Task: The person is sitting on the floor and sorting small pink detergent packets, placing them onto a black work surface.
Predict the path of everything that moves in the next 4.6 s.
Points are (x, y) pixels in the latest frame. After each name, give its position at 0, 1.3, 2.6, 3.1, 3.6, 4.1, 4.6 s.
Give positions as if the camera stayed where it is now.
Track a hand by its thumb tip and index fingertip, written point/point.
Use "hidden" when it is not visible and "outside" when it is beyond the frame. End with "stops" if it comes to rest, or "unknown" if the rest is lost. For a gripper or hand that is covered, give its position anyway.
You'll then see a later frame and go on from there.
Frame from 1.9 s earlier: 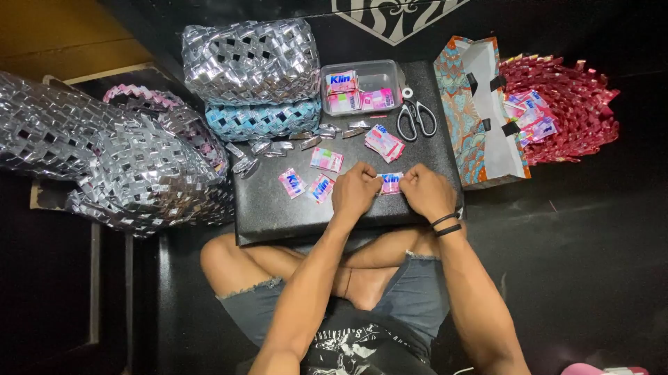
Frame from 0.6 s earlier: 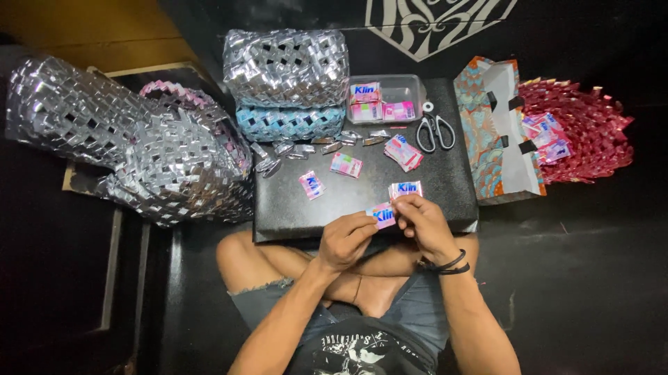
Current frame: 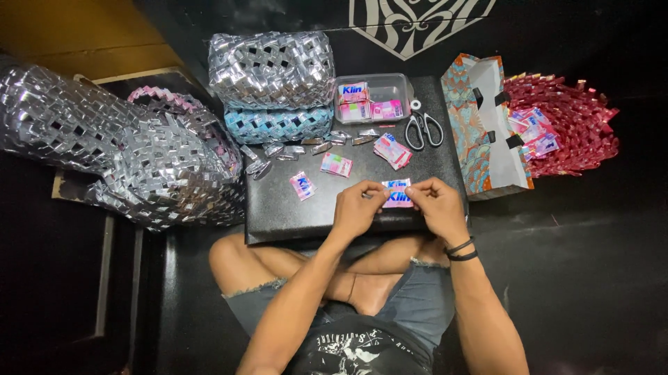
stack of pink Klin packets: (397, 187) (398, 188) (391, 193) (377, 195) stops
left hand: (386, 197)/(383, 193) (386, 185)/(377, 191) (381, 202)/(379, 185) (368, 199)/(370, 191) stops
right hand: (408, 191)/(411, 190) (412, 183)/(413, 181) (394, 207)/(400, 186) (412, 192)/(420, 168) (399, 203)/(403, 189) (388, 197)/(388, 195) (460, 171)/(463, 174)

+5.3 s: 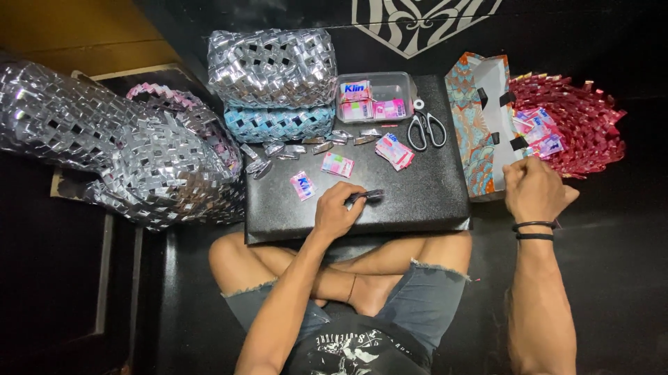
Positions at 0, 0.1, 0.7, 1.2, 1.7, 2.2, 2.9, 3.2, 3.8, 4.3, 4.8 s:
stack of pink Klin packets: (371, 195) (369, 194) (355, 194) (355, 179) (364, 87) (357, 88) (350, 87) stops
left hand: (362, 201)/(363, 193) (361, 199)/(361, 191) (349, 197)/(347, 189) (345, 182)/(342, 175) (304, 192)/(303, 185) stops
right hand: (513, 171)/(516, 170) (510, 161)/(512, 165) (364, 196)/(362, 187) (369, 178)/(368, 170) (381, 88)/(380, 81) (368, 86)/(372, 84) (354, 97)/(355, 83) (356, 96)/(357, 85) (388, 77)/(392, 80) (371, 75)/(376, 78) (393, 113)/(393, 110)

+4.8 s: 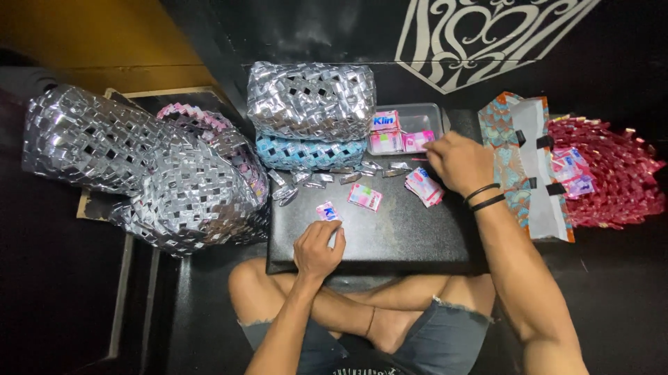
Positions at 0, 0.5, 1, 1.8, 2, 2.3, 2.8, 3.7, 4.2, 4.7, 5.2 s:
left hand: (340, 228)/(340, 224) (342, 231)/(343, 229) stops
right hand: (432, 155)/(431, 151) (446, 167)/(453, 157) (453, 170)/(457, 160) (458, 167)/(449, 157) (455, 163)/(447, 150) (455, 186)/(445, 169) (468, 211)/(460, 202) (414, 273)/(426, 241) (411, 271)/(409, 265) (474, 238)/(470, 236) (546, 213)/(554, 219)

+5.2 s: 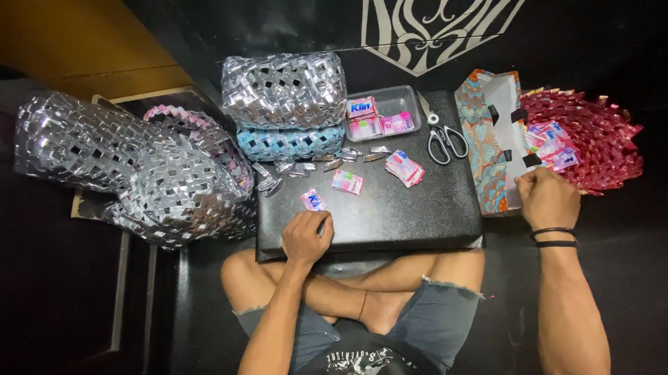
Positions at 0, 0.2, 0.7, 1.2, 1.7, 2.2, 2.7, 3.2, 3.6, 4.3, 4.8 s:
pile of assorted pink packets: (405, 168) (405, 168) (399, 167) (391, 175) (391, 185) (398, 185) (368, 204) (367, 212) (373, 213) (363, 226) (364, 226)
left hand: (326, 217)/(327, 215) (326, 219)/(326, 217) (329, 220)/(328, 219) (329, 219)/(329, 217) (329, 219)/(328, 218) (329, 221)/(327, 220) (371, 211)/(351, 186) (367, 229)/(369, 212) (372, 224)/(373, 205) (356, 241)/(358, 215) (358, 239)/(357, 210)
right hand: (522, 181)/(530, 186) (524, 176)/(527, 164) (391, 177)/(412, 152) (389, 189)/(394, 162) (399, 196)/(393, 174) (405, 198)/(402, 174) (377, 217)/(375, 208) (377, 221)/(377, 204) (383, 219)/(389, 193) (365, 239)/(365, 213) (371, 240)/(368, 212)

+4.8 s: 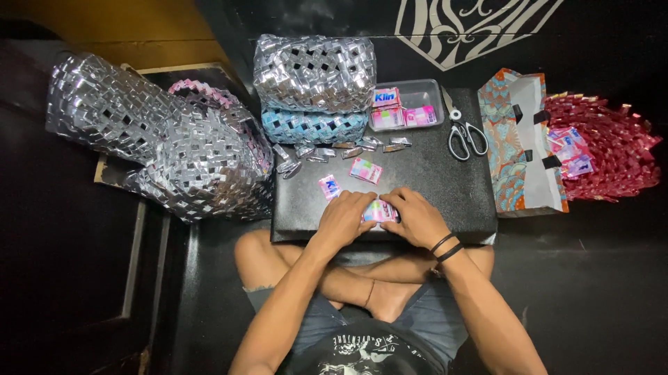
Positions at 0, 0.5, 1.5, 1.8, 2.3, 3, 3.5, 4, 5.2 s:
pile of assorted pink packets: (379, 211) (382, 211) (396, 200) (389, 195) (389, 202) (391, 203) (392, 205) (387, 203) (385, 199)
pink packet with green patch: hidden hidden hidden hidden hidden hidden hidden (385, 201) (380, 179)
left hand: (372, 224)/(374, 195) (376, 221)/(372, 199) (384, 211)/(376, 189) (381, 203)/(384, 194) (383, 217)/(380, 190) (380, 214)/(375, 200) (378, 210)/(377, 208) (371, 203)/(372, 200) (375, 186)/(370, 173)
right hand: (385, 226)/(384, 198) (391, 223)/(389, 200) (403, 212)/(409, 197) (393, 219)/(389, 212) (404, 218)/(405, 202) (403, 218)/(402, 200) (401, 219)/(401, 200) (398, 221)/(398, 201) (391, 189)/(395, 184)

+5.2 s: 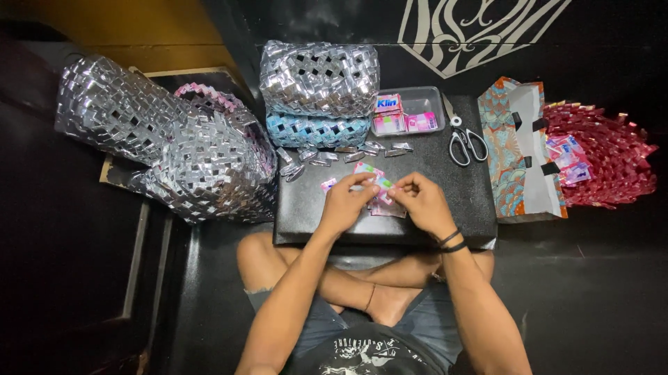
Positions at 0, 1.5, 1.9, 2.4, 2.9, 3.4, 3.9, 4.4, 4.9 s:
pink packet with green patch: (382, 185) (368, 171) stops
left hand: (378, 192)/(372, 179) (357, 168)/(352, 174) (360, 172)/(352, 178) (355, 165)/(353, 177) (355, 168)/(352, 174) (355, 169)/(351, 175) (364, 176)/(363, 174) (382, 210)/(379, 196) (382, 209)/(378, 195)
right hand: (393, 196)/(397, 190) (382, 171)/(386, 169) (381, 174)/(383, 172) (385, 169)/(386, 168) (381, 173)/(384, 171) (382, 174)/(386, 173) (396, 193)/(399, 181) (398, 213)/(406, 195) (398, 204)/(404, 203)

